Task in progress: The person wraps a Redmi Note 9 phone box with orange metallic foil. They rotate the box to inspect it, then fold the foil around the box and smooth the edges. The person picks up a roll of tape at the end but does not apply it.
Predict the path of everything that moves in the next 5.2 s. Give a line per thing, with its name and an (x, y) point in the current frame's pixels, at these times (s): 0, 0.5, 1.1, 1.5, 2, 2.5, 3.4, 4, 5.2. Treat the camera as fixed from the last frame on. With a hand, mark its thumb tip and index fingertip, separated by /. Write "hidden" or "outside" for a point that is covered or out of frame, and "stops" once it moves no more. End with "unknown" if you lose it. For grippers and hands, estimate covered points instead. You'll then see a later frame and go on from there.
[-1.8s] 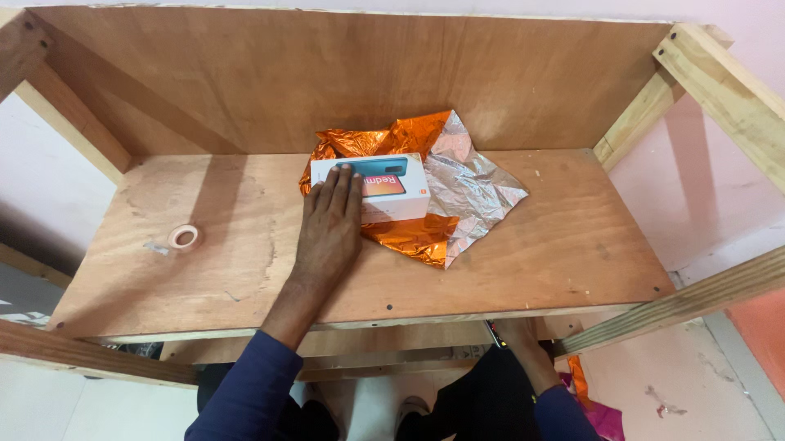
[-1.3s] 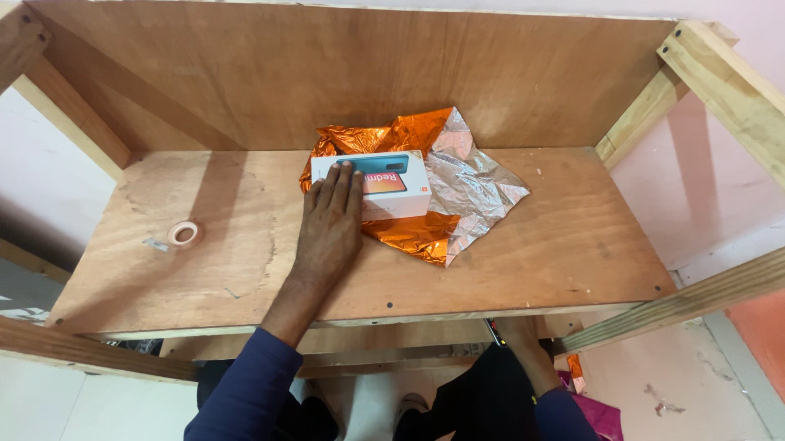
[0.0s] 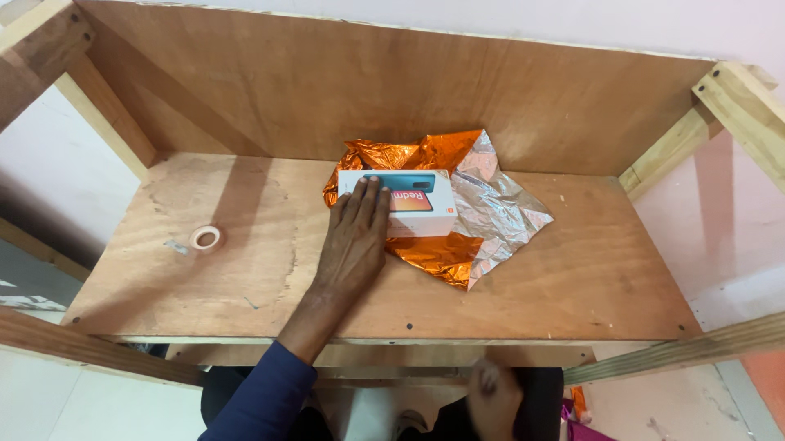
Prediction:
white Redmi Note 9 phone box: (396, 201) (403, 204) (396, 201) (407, 203) (406, 201) (407, 193) (408, 187) (405, 171) (417, 171)
left hand: (373, 226)/(382, 187) (391, 223)/(359, 181) (387, 221)/(353, 187) (382, 210)/(356, 191) (390, 183)/(393, 171) (404, 194)/(399, 167) (359, 179)/(362, 155) (363, 165)/(356, 151) (362, 158)/(361, 144)
right hand: (476, 363)/(477, 367) (533, 222)/(537, 246) (415, 235)/(414, 173) (424, 226)/(425, 179) (423, 193)/(419, 181) (430, 184)/(422, 172) (438, 185)/(447, 151) (433, 190)/(447, 144) (440, 198)/(450, 153)

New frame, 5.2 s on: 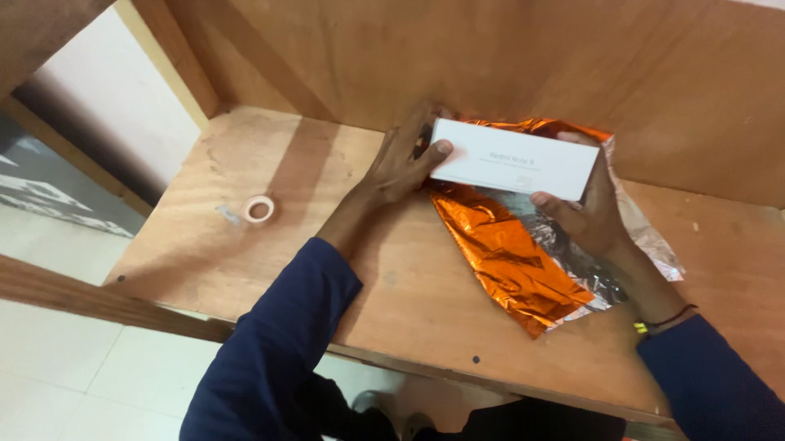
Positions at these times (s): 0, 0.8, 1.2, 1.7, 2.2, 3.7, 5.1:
white Redmi Note 9 phone box: (513, 160) (508, 162) (509, 161) (486, 174) (464, 219) (460, 225) (502, 194)
left hand: (453, 139)/(450, 118) (442, 133)/(449, 110) (442, 130)/(452, 115) (425, 151)/(457, 101) (436, 137)/(441, 123) (467, 182)/(482, 174) (433, 143)/(436, 161)
right hand: (538, 200)/(562, 143) (529, 207)/(568, 137) (530, 210)/(565, 135) (527, 231)/(560, 137) (541, 193)/(517, 173) (535, 185)/(511, 166) (585, 160)/(579, 195)

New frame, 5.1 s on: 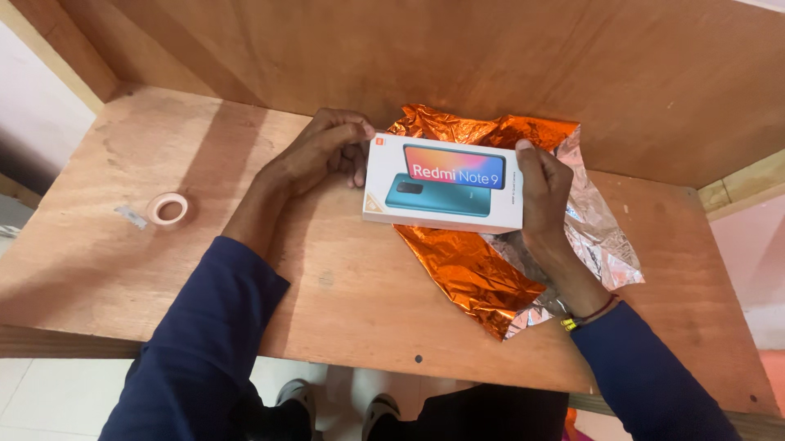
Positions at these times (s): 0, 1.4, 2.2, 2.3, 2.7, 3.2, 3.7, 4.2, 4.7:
white Redmi Note 9 phone box: (444, 183) (437, 179) (426, 177) (427, 177) (423, 173) (430, 170) (441, 160) (455, 163) (473, 201)
left hand: (369, 129)/(374, 149) (371, 119)/(359, 125) (376, 112)/(363, 131) (373, 109)/(361, 133) (369, 106)/(362, 131) (366, 103)/(357, 133) (354, 77)/(348, 78) (415, 176)/(427, 128) (430, 192)/(428, 130)
right hand: (524, 145)/(519, 181) (497, 179)/(485, 145) (444, 227)/(453, 146) (445, 227)/(454, 147) (445, 221)/(479, 123) (454, 209)/(501, 114) (465, 178)/(536, 128) (492, 208)/(556, 130) (478, 204)/(555, 158)

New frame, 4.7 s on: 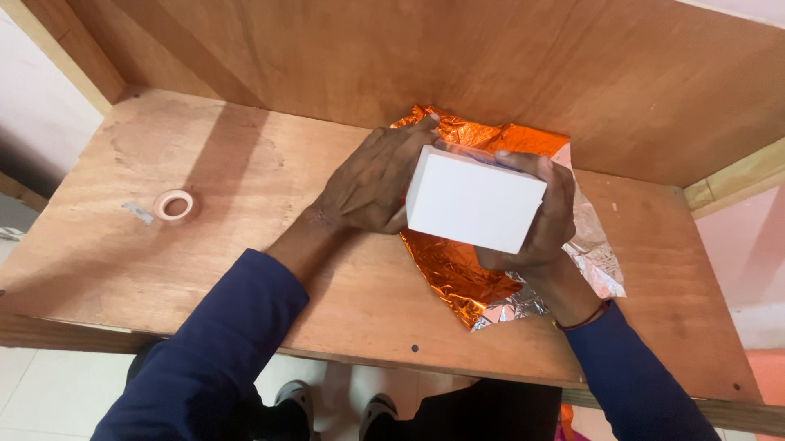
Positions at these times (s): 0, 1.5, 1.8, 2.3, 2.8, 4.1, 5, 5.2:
white Redmi Note 9 phone box: (472, 196) (457, 166) (466, 123) (438, 185) (440, 182) (426, 188) stops
left hand: (430, 188)/(429, 127) (410, 126)/(437, 109) (385, 119)/(377, 66) (386, 118)/(404, 114) (360, 82)/(384, 100) (402, 155)/(415, 121) stops
right hand: (477, 199)/(551, 153) (516, 147)/(506, 129) (514, 155)/(498, 126) (507, 154)/(470, 136) (486, 182)/(447, 161) (466, 169)/(452, 134) stops

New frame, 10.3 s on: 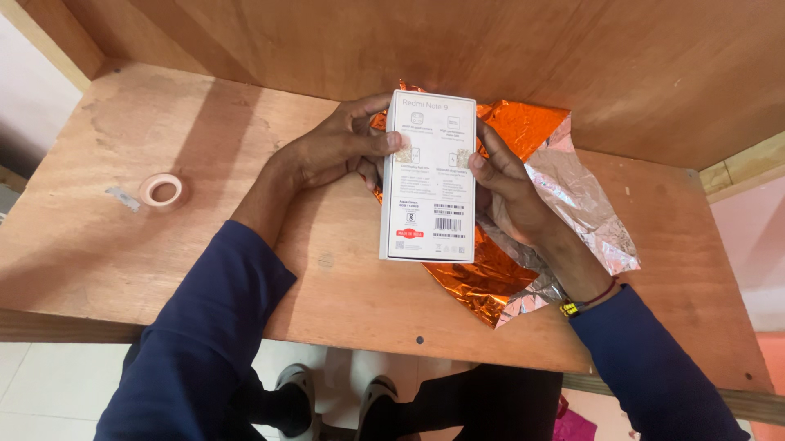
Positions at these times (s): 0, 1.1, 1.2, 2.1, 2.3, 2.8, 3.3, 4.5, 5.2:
left hand: (403, 139)/(411, 101) (396, 138)/(414, 102) (396, 137)/(414, 106) (389, 137)/(412, 143) (388, 137)/(412, 140) (389, 140)/(413, 141) (391, 142)/(412, 142) (383, 134)/(404, 144) (382, 134)/(397, 152)
right hand: (473, 154)/(454, 119) (475, 164)/(457, 117) (475, 164)/(459, 117) (474, 172)/(467, 114) stops

